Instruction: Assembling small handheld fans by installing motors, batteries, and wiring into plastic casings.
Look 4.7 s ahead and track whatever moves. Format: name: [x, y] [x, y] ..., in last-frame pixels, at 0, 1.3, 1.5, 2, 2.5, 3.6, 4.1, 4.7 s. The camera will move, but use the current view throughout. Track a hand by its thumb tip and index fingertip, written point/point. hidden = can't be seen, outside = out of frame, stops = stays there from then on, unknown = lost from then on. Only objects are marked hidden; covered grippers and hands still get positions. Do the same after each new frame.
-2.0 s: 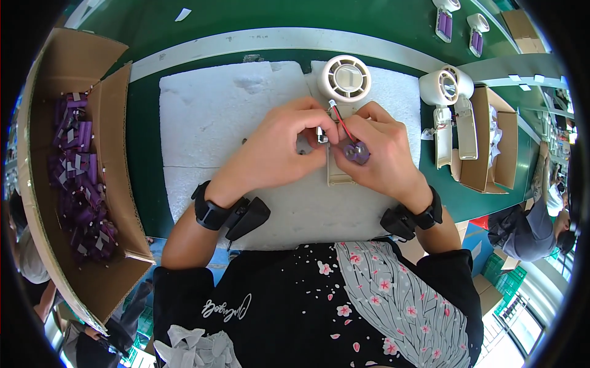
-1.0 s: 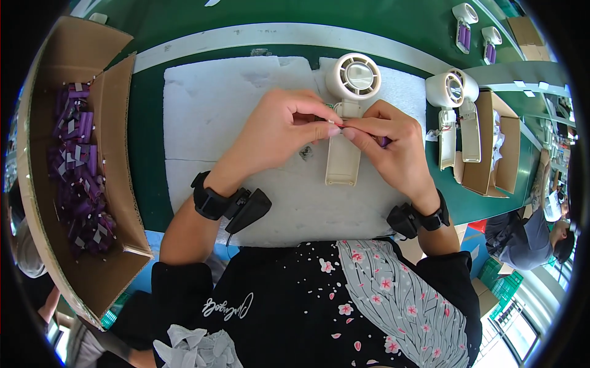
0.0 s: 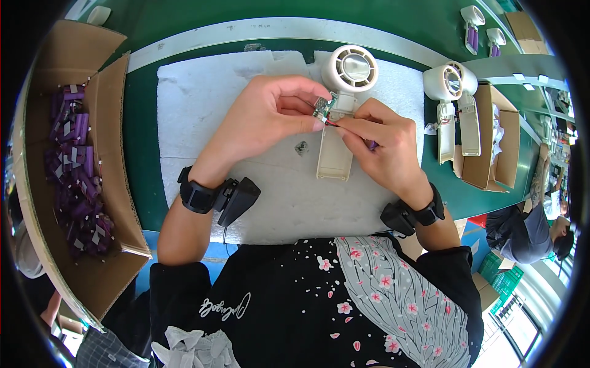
white handheld fan casing with circuit board: [343, 109] [353, 110] [355, 111] [346, 108] [343, 109] [343, 110] [341, 109] [336, 98]
purple battery pack: [372, 144] [379, 127] [378, 128] [378, 131] [383, 131] [376, 140] [376, 133] [373, 126]
left hand: [321, 126]/[328, 100] [336, 121]/[347, 108] [337, 124]/[348, 112] [338, 127]/[341, 97] [329, 130]/[336, 101] [331, 131]/[336, 104] [324, 123]/[344, 112] [323, 119]/[341, 103]
right hand: [345, 132]/[340, 123] [354, 117]/[355, 92] [350, 118]/[352, 95] [349, 116]/[351, 97] [352, 120]/[354, 104] [352, 125]/[352, 109] [352, 127]/[362, 117] [389, 135]/[385, 121]

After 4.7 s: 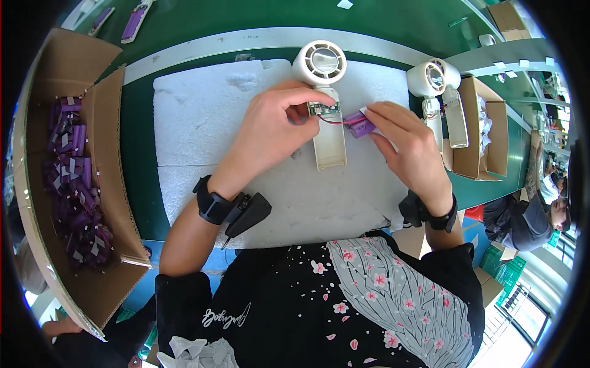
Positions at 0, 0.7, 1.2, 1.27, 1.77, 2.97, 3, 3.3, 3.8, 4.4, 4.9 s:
white handheld fan casing with circuit board: [325, 99] [329, 106] [333, 106] [335, 106] [337, 102] [340, 96] [339, 96] [336, 96] [331, 94] [323, 90] [314, 100]
purple battery pack: [362, 123] [364, 125] [364, 125] [365, 125] [369, 123] [370, 154] [369, 154] [351, 151] [330, 141] [327, 133] [321, 140]
left hand: [315, 120]/[331, 104] [318, 120]/[332, 101] [316, 119]/[331, 102] [316, 119]/[332, 101] [315, 120]/[331, 101] [316, 122]/[329, 99] [316, 122]/[330, 99] [318, 119]/[328, 99] [309, 117]/[332, 98] [316, 136]/[328, 101] [319, 136]/[330, 98]
right hand: [378, 132]/[374, 118] [380, 133]/[379, 126] [380, 133]/[380, 128] [378, 133]/[379, 128] [471, 110]/[473, 104] [377, 189]/[343, 122] [375, 188]/[344, 120] [353, 189]/[335, 124] [332, 173]/[332, 136] [327, 166]/[334, 135] [335, 166]/[326, 118]

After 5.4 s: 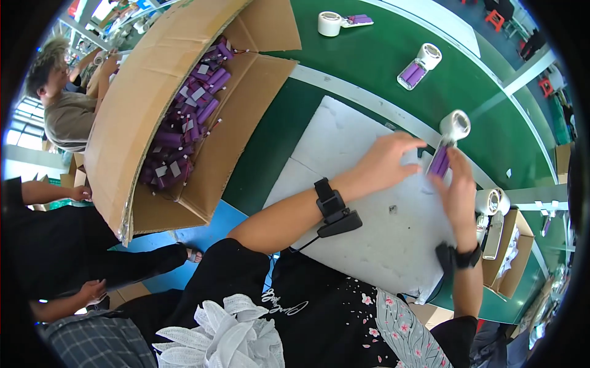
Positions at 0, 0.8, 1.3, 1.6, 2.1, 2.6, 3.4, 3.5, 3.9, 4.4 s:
white handheld fan casing with circuit board: [447, 143] [506, 143] stops
purple battery pack: [441, 161] [505, 149] stops
white handheld fan casing with circuit board: [483, 219] [482, 219] [485, 216] [421, 204] [426, 205] [430, 192] stops
purple battery pack: hidden hidden [191, 90] [400, 144] [453, 215] [440, 211] [425, 218] [425, 219] [430, 220] [444, 219]
left hand: [417, 174]/[425, 147] [206, 92]/[189, 82] [202, 89]/[196, 76] [391, 159]/[397, 132] [417, 218]/[431, 190] [409, 208]/[412, 192] [407, 195]/[419, 191] [404, 199]/[413, 196] [413, 203]/[424, 197] [416, 207]/[420, 201]
right hand: [436, 178]/[451, 150] [489, 212]/[503, 195] [486, 198]/[504, 177] [424, 186]/[441, 162] [439, 203]/[444, 195] [426, 205]/[440, 200] [416, 212]/[423, 209] [416, 212]/[422, 209] [420, 211]/[426, 212] [431, 212]/[439, 212]

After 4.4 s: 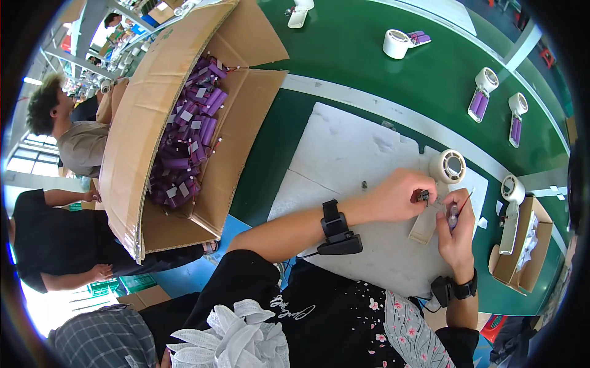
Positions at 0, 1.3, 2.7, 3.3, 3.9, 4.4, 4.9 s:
left hand: [423, 207]/[426, 200] [427, 201]/[425, 198] [415, 203]/[426, 187] [418, 200]/[433, 184] [420, 198]/[433, 190] [419, 205]/[433, 185] [422, 205]/[437, 187]
right hand: [439, 210]/[448, 210] [432, 208]/[432, 200] [427, 210]/[428, 204] [428, 203]/[438, 188] [428, 203]/[438, 184] [433, 201]/[440, 190] [432, 204]/[438, 194]

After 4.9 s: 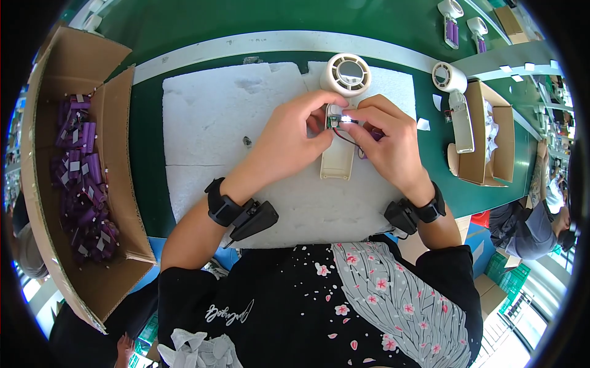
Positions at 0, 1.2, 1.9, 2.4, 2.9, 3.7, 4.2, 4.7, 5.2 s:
white handheld fan casing with circuit board: [342, 112] [342, 113] [339, 113] [333, 105] stops
left hand: [332, 133]/[344, 105] [329, 129]/[342, 106] [324, 132]/[347, 116] [322, 122]/[340, 103] [323, 121]/[337, 104] [323, 123]/[340, 105] [318, 122]/[334, 103] stops
right hand: [346, 126]/[348, 113] [348, 123]/[352, 110] [356, 134]/[355, 120] [383, 139]/[380, 126] [378, 151]/[379, 144] [378, 144]/[380, 139] [376, 145]/[380, 139] [405, 133]/[406, 125] [364, 143]/[357, 114]

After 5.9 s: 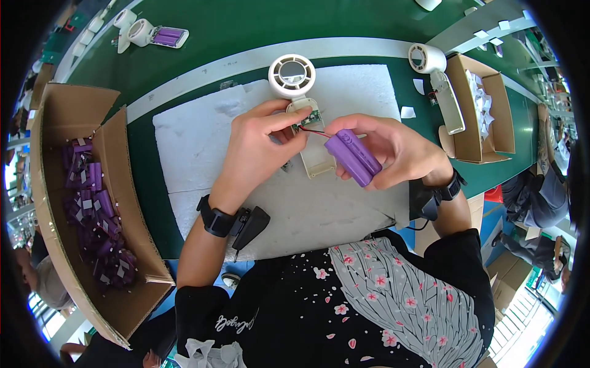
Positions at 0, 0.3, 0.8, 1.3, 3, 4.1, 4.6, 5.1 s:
white handheld fan casing with circuit board: [303, 112] [302, 113] [299, 111] [296, 113] outside outside stops
purple battery pack: [353, 157] [349, 161] [318, 155] [318, 152] outside outside stops
white handheld fan casing with circuit board: outside outside outside outside outside [326, 109] stops
purple battery pack: hidden hidden hidden hidden hidden hidden [159, 129] [383, 119]
left hand: [300, 134]/[309, 108] [302, 135]/[310, 108] [299, 127]/[310, 109] [298, 127]/[312, 109] [290, 118]/[286, 89] [90, 146]/[86, 148] [117, 129]/[115, 122] [318, 128]/[316, 103]
right hand: [371, 199]/[324, 135] [366, 196]/[327, 133] [325, 180]/[312, 126] [332, 176]/[322, 146] outside [333, 165]/[341, 160] [331, 152]/[340, 120] [349, 125]/[356, 117]

